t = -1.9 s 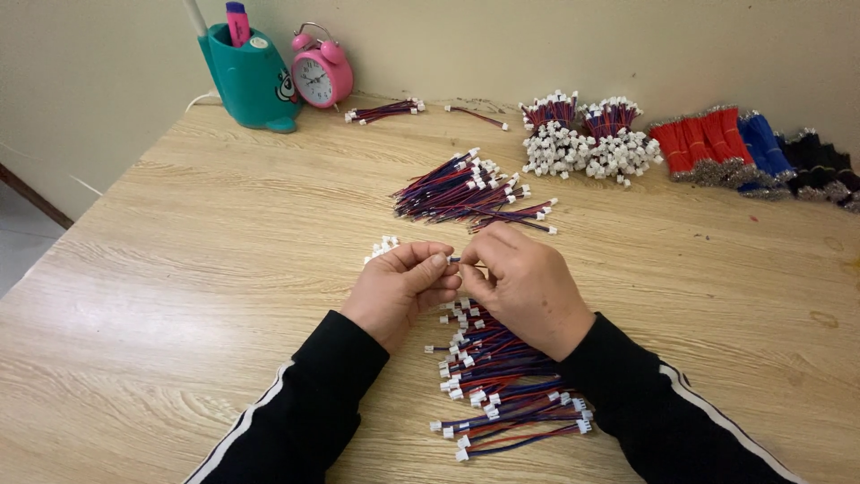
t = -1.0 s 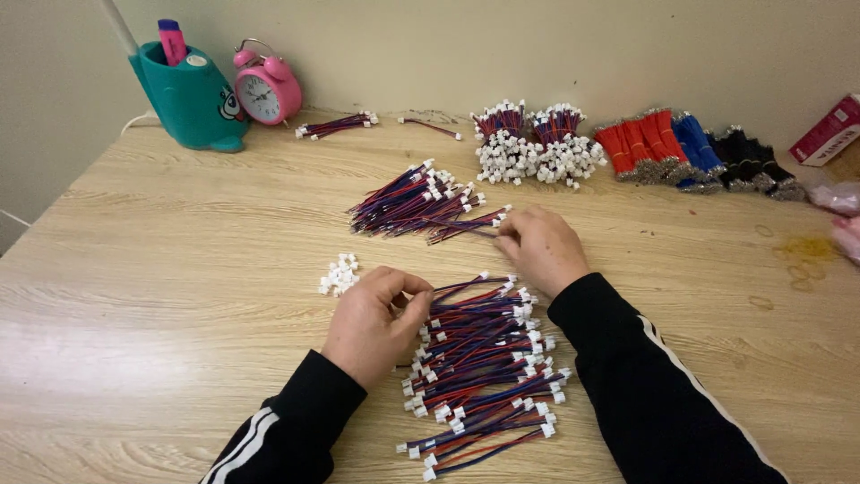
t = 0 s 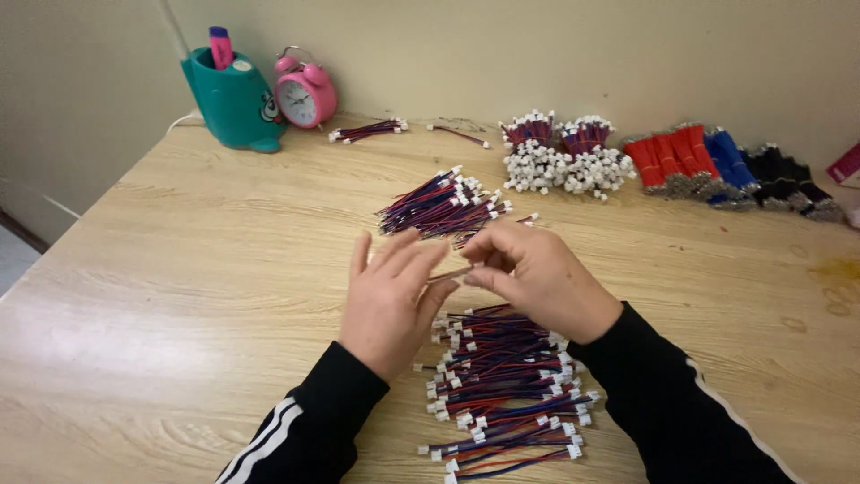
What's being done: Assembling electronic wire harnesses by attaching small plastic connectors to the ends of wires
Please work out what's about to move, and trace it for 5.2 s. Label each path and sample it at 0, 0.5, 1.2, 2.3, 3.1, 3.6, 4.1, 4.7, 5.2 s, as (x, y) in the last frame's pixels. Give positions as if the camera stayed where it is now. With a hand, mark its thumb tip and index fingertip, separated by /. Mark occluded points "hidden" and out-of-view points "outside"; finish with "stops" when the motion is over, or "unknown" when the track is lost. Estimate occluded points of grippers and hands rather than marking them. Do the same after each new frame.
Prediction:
red-blue-black wire harness: (454, 273) (462, 269) (452, 284) (447, 277) (454, 269) (445, 288) (444, 289) (449, 282) (450, 281)
left hand: (458, 283)/(450, 248) (446, 277)/(456, 278) (440, 287)/(448, 290) (432, 272)/(432, 274) (409, 260)/(412, 261) (399, 292)/(389, 269) (399, 288)/(397, 274) (426, 277)/(431, 261) (430, 274)/(435, 276)
right hand: (463, 276)/(462, 261) (476, 265)/(468, 251) (455, 282)/(460, 288) (456, 277)/(447, 281) (462, 270)/(458, 276) (453, 286)/(454, 292) (450, 289)/(450, 296) (456, 283)/(457, 289) (457, 281)/(456, 286)

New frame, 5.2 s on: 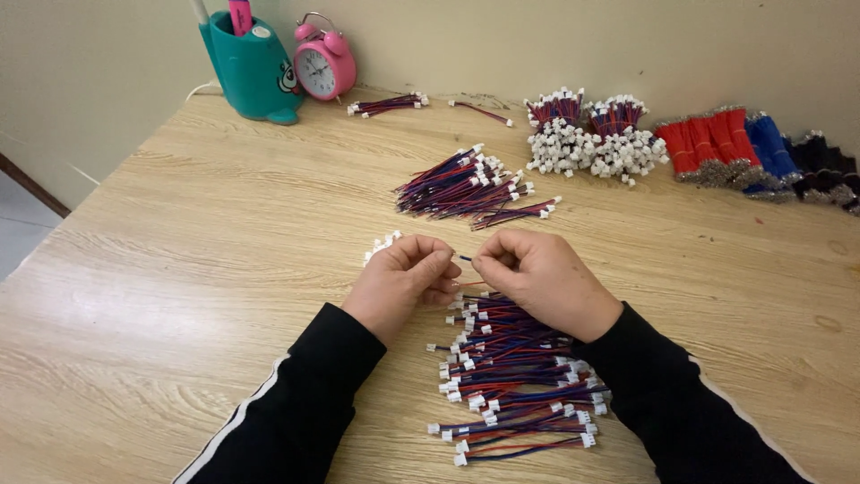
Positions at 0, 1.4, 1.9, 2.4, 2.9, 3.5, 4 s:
left hand: (447, 254)/(452, 256) (436, 244)/(448, 239) (444, 257)/(449, 242) (450, 268)/(454, 245) (452, 267)/(454, 242) (458, 277)/(458, 249) (454, 267)/(455, 243)

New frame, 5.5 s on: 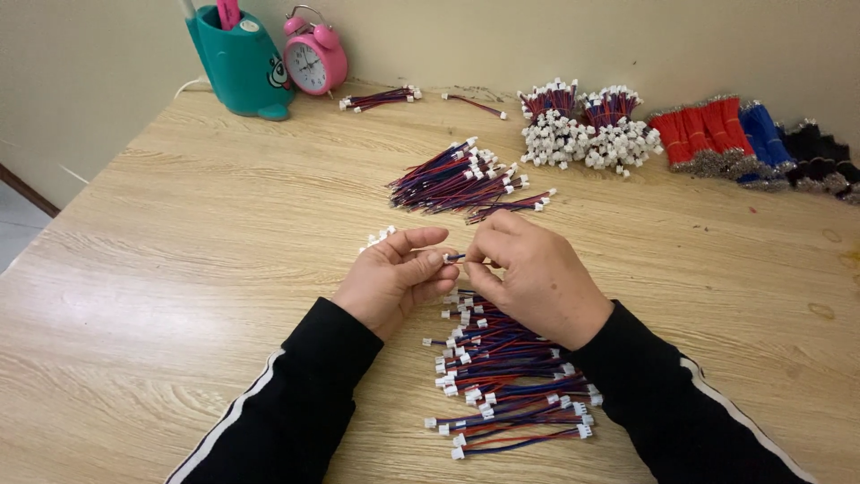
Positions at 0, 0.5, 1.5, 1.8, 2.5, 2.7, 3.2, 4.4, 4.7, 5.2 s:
red-blue-black wire harness: (462, 258) (461, 258) (461, 260) (499, 273) (522, 280) (522, 280) hidden hidden hidden hidden
red-blue-black wire harness: hidden hidden hidden hidden (514, 208) (536, 173) (467, 220) (464, 257) stops
left hand: (440, 257)/(443, 235) (437, 256)/(442, 236) (444, 259)/(447, 239) (451, 266)/(456, 246) (462, 276)/(474, 263) (450, 262)/(458, 238) (460, 244)/(446, 194) (458, 255)/(459, 249) (451, 254)/(451, 252) (450, 254)/(451, 248)
right hand: (469, 261)/(479, 270) (472, 262)/(481, 269) (466, 262)/(473, 271) (519, 221)/(509, 209) (538, 229)/(543, 222) (560, 180)/(561, 168) (501, 215)/(488, 201) (473, 257)/(468, 265) (480, 251)/(478, 258) (472, 254)/(463, 256)

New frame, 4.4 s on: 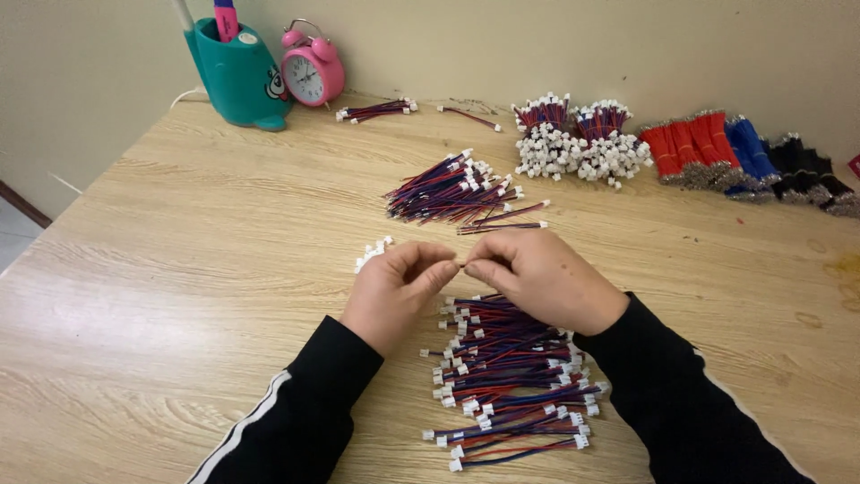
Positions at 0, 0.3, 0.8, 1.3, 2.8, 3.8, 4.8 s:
left hand: (456, 263)/(456, 258) (448, 262)/(449, 260) (448, 262)/(449, 256) (387, 258)/(387, 244) (442, 267)/(447, 251) (444, 269)/(448, 257) (445, 270)/(452, 262)
right hand: (471, 266)/(466, 273) (478, 259)/(476, 267) (469, 262)/(460, 265) (479, 255)/(478, 259) (471, 266)/(475, 274) (472, 272)/(478, 280) (472, 275)/(479, 281)

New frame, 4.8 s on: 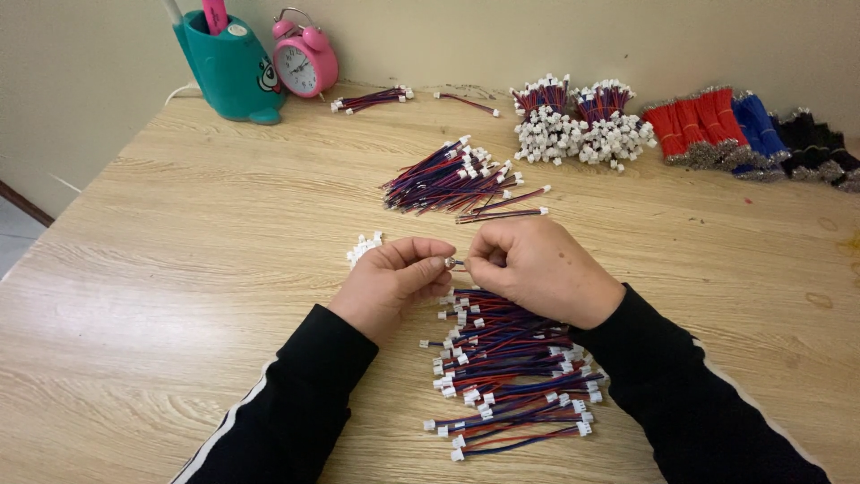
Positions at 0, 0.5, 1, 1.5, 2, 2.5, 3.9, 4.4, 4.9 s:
red-blue-black wire harness: (462, 265) (459, 264) (456, 254) (455, 257) (456, 246) (444, 247) stops
small white plastic connector: (449, 263) (447, 263) (443, 252) (447, 253) (439, 245) (433, 245) hidden hidden hidden
left hand: (443, 261)/(450, 252) (441, 260)/(448, 252) (438, 245)/(442, 242) (444, 251)/(448, 253) (431, 240)/(437, 244) (428, 237)/(432, 237) (431, 243)/(437, 240) stops
right hand: (469, 266)/(476, 271) (463, 264)/(470, 269) (461, 256)/(464, 258) (464, 256)/(466, 263) (457, 250)/(446, 244) (446, 254)/(449, 256) stops

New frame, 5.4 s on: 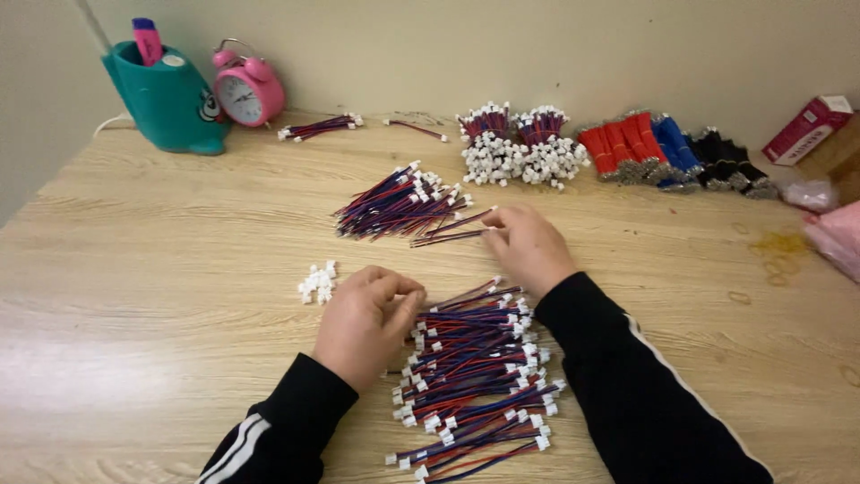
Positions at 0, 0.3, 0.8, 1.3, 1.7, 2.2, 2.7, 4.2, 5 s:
red-blue-black wire harness: (454, 237) (459, 243) (436, 268) (415, 263) (425, 253) (411, 280) stops
left hand: (422, 298)/(421, 293) (451, 330)/(444, 312) (408, 279)/(401, 244) (404, 277)/(411, 276) (386, 277)/(390, 278) (409, 286)/(410, 279) (395, 276)/(399, 279) (365, 290)/(366, 274) (383, 272)/(394, 263)
right hand: (486, 242)/(481, 231) (483, 240)/(483, 248) (459, 245)/(457, 245) (428, 247)/(423, 242) (463, 229)/(461, 216) (422, 278)/(422, 281) (422, 271)/(417, 276) (420, 280)/(417, 286) (414, 285)/(416, 289)

